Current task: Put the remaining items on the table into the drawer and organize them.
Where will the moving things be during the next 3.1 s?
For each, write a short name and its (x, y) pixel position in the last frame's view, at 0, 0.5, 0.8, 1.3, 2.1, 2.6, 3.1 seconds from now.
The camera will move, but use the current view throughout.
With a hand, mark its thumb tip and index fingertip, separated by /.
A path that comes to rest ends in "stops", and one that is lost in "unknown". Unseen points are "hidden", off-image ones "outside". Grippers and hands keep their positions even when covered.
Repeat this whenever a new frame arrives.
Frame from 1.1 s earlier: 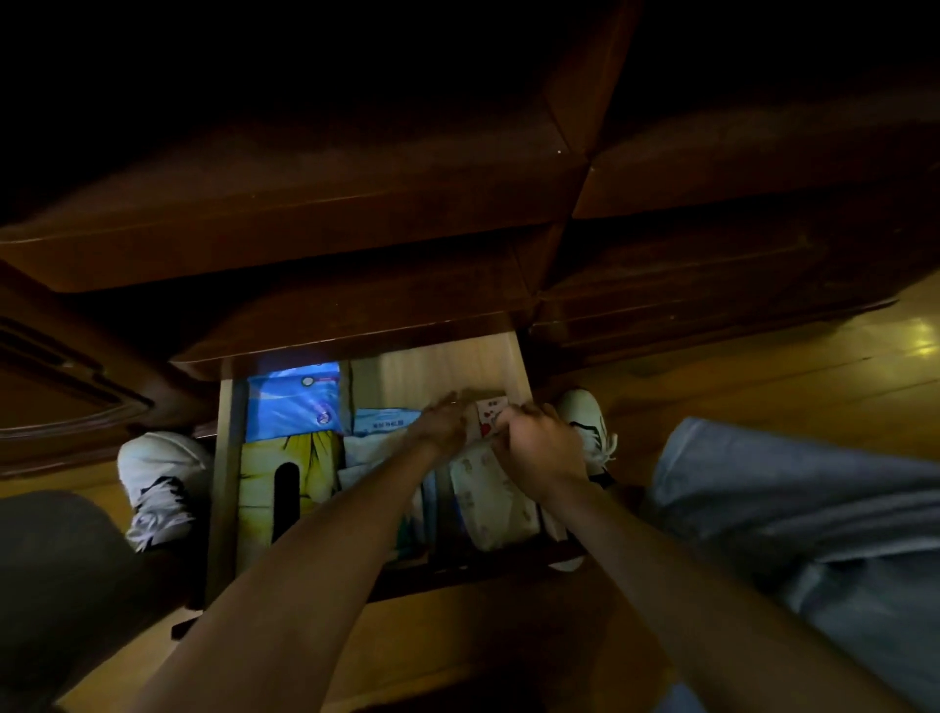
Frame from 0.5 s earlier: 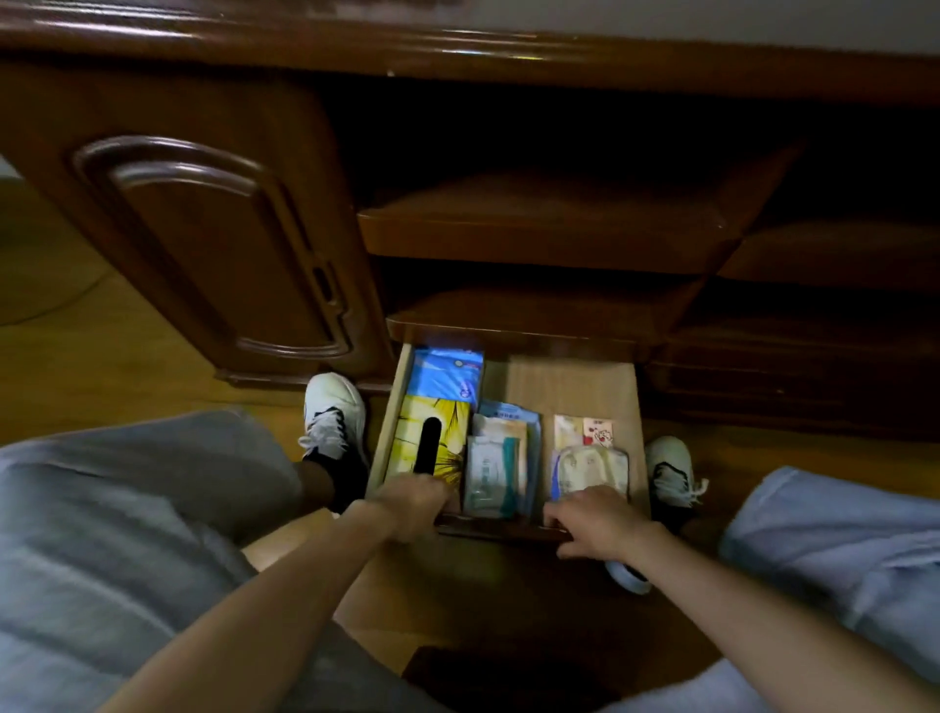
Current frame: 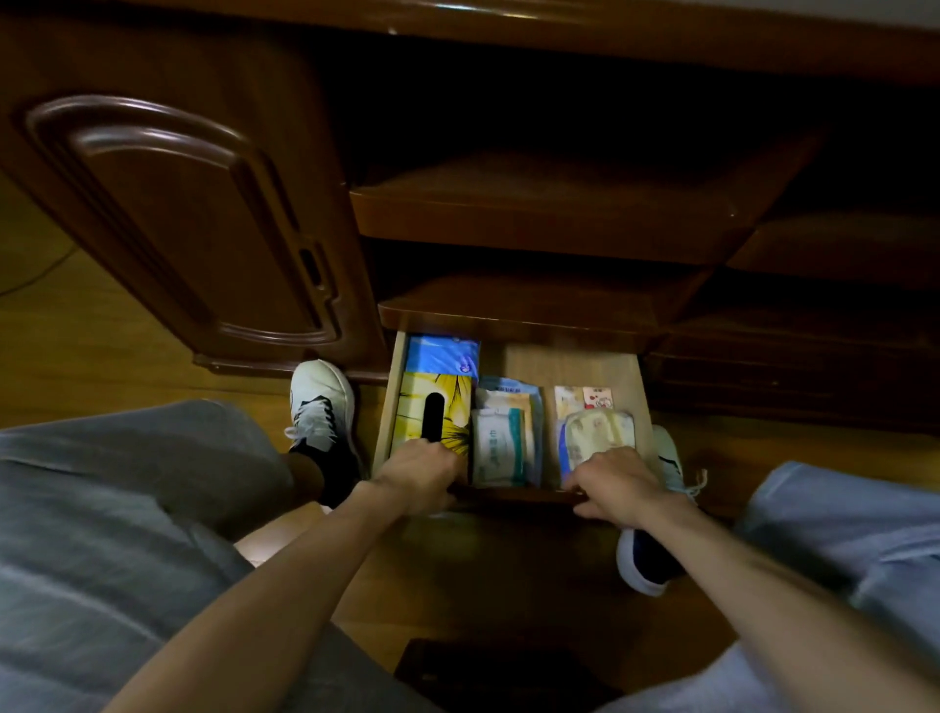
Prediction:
wooden drawer: (514, 423) (509, 406) (510, 394) (510, 392) (512, 360) (509, 351) (522, 346)
left hand: (453, 492)/(453, 477) (454, 451)/(459, 435) (452, 430)/(454, 416) (428, 415)/(402, 412) (453, 384)/(403, 351) (439, 382)/(416, 335) (435, 325)/(441, 317)
right hand: (573, 507)/(566, 488) (558, 466)/(556, 452) (558, 442)/(558, 421) (592, 432)/(663, 438) (581, 377)/(636, 374) (570, 375)/(626, 360) (598, 349)/(606, 340)

